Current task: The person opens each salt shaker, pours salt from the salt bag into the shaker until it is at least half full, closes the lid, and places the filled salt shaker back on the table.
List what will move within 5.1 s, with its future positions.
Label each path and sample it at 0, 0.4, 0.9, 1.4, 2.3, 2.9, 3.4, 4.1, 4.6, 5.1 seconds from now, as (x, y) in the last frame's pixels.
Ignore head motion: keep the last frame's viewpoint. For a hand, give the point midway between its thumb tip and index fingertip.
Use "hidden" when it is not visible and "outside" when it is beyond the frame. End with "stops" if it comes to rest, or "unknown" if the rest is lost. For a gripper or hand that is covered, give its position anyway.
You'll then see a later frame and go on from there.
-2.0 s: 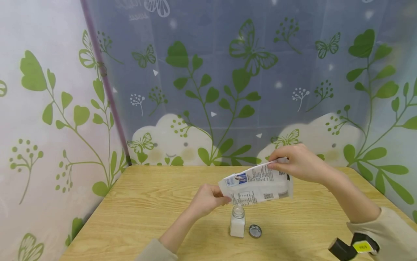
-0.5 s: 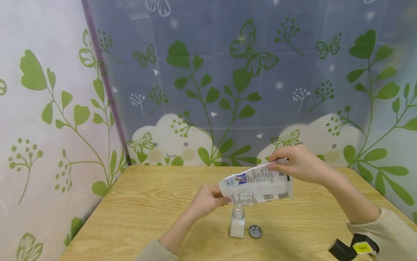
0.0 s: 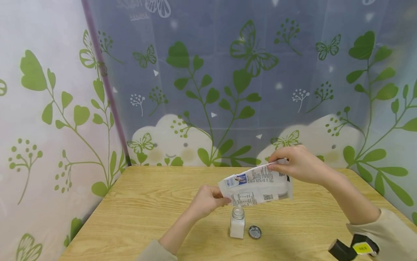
white plastic salt bag: (257, 185) (257, 186) (258, 187) (259, 189) (264, 194) (268, 196) (270, 200) (270, 204) (269, 206) (279, 197)
left hand: (231, 196) (231, 196) (230, 197) (229, 198) (232, 196) (234, 195) (237, 192) (242, 187) (244, 184) (259, 176)
right hand: (265, 165) (265, 166) (267, 168) (270, 170) (280, 178) (284, 182) (286, 189) (283, 198) (283, 201) (292, 197)

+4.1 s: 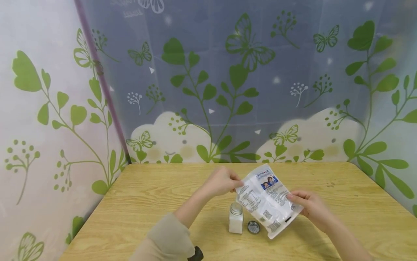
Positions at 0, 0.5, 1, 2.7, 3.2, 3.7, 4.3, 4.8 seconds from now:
white plastic salt bag: (268, 200) (267, 202) (278, 192) (361, 197) (380, 207) (374, 200) (372, 201) (366, 198)
left hand: (240, 183) (242, 180) (256, 172) (327, 184) (348, 197) (347, 198) (355, 195) (331, 204)
right hand: (282, 194) (281, 196) (290, 193) (360, 188) (382, 199) unknown

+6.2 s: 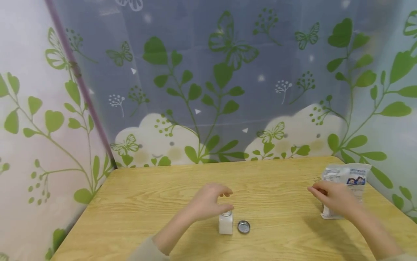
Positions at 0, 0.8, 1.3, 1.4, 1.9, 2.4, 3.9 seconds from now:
round metal shaker lid: (244, 227) (244, 227) (243, 226) (243, 226) (243, 226) (243, 216) (227, 206)
left hand: (232, 197) (224, 210) (226, 215) (226, 215) (226, 216) stops
right hand: (305, 189) (245, 212) (239, 222) (239, 222) (237, 225) (237, 215) (222, 203)

